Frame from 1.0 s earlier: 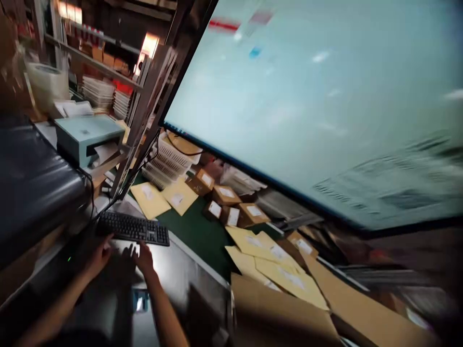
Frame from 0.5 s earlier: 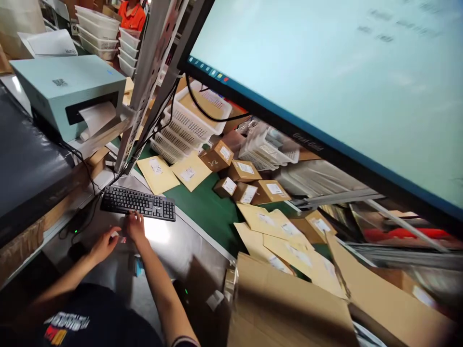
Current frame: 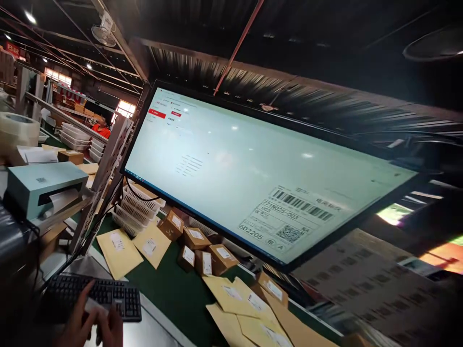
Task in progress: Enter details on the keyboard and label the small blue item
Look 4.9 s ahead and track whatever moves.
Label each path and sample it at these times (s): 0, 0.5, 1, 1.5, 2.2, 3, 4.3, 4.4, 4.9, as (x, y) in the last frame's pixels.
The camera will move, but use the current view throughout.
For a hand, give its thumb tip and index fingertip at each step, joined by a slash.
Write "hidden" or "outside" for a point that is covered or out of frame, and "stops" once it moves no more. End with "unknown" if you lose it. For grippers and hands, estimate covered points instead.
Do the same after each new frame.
white label strip with red end: (97, 309) (105, 334) outside (102, 327) (106, 322) (111, 314) (109, 319) stops
left hand: (95, 307)/(93, 281) (107, 332)/(108, 314) (101, 340)/(106, 309) (98, 320)/(97, 299) (102, 318)/(100, 298) (108, 318)/(106, 293) (107, 325)/(105, 296) (106, 326)/(106, 297) (101, 325)/(107, 306)
right hand: (98, 311)/(97, 319) (123, 335)/outside outside (128, 328)/(132, 316) (115, 327)/(120, 316) (126, 324)/(130, 314) (121, 339)/(132, 332) (120, 342)/(129, 334) (110, 343)/(118, 330)

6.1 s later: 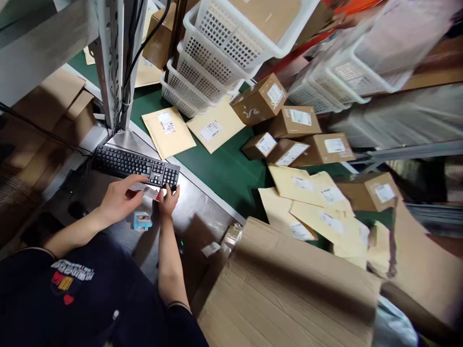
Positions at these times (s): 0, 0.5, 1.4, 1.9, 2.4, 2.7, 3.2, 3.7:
white label strip with red end: (147, 191) (146, 189) (144, 190) (146, 190) (145, 189) (145, 189) (130, 179) (114, 180)
left hand: (140, 192)/(148, 182) (142, 192)/(147, 179) (140, 192)/(145, 179) (142, 192)/(146, 178) (141, 192)/(145, 178) (140, 192)/(144, 178) (127, 181)/(127, 166) (112, 183)/(113, 169)
right hand: (163, 190)/(167, 185) (163, 186)/(168, 182) (162, 178)/(165, 174) (165, 187)/(170, 182) (168, 188)/(177, 183) (163, 191)/(168, 186) (159, 184)/(162, 180) (150, 174)/(156, 167)

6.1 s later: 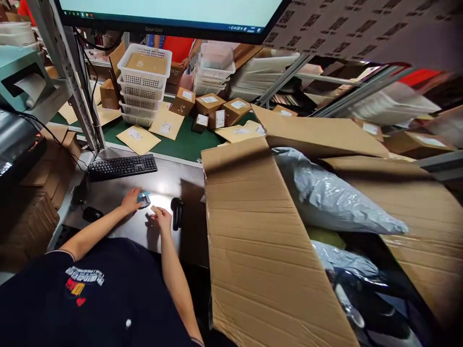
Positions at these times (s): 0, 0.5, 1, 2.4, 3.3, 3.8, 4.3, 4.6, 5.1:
small blue packaged item: (143, 200) (142, 202) (145, 207) (143, 206) (151, 197) (154, 198) (158, 199) (151, 197) (141, 206)
white label strip with red end: (156, 210) (139, 196) (138, 198) (145, 208) hidden hidden hidden hidden hidden
left hand: (140, 203)/(141, 191) (139, 198)/(137, 202) (140, 203)/(134, 198) (141, 202)/(140, 204) (152, 196)/(152, 198) unknown
right hand: (154, 207)/(156, 208) (148, 201)/(148, 203) unknown

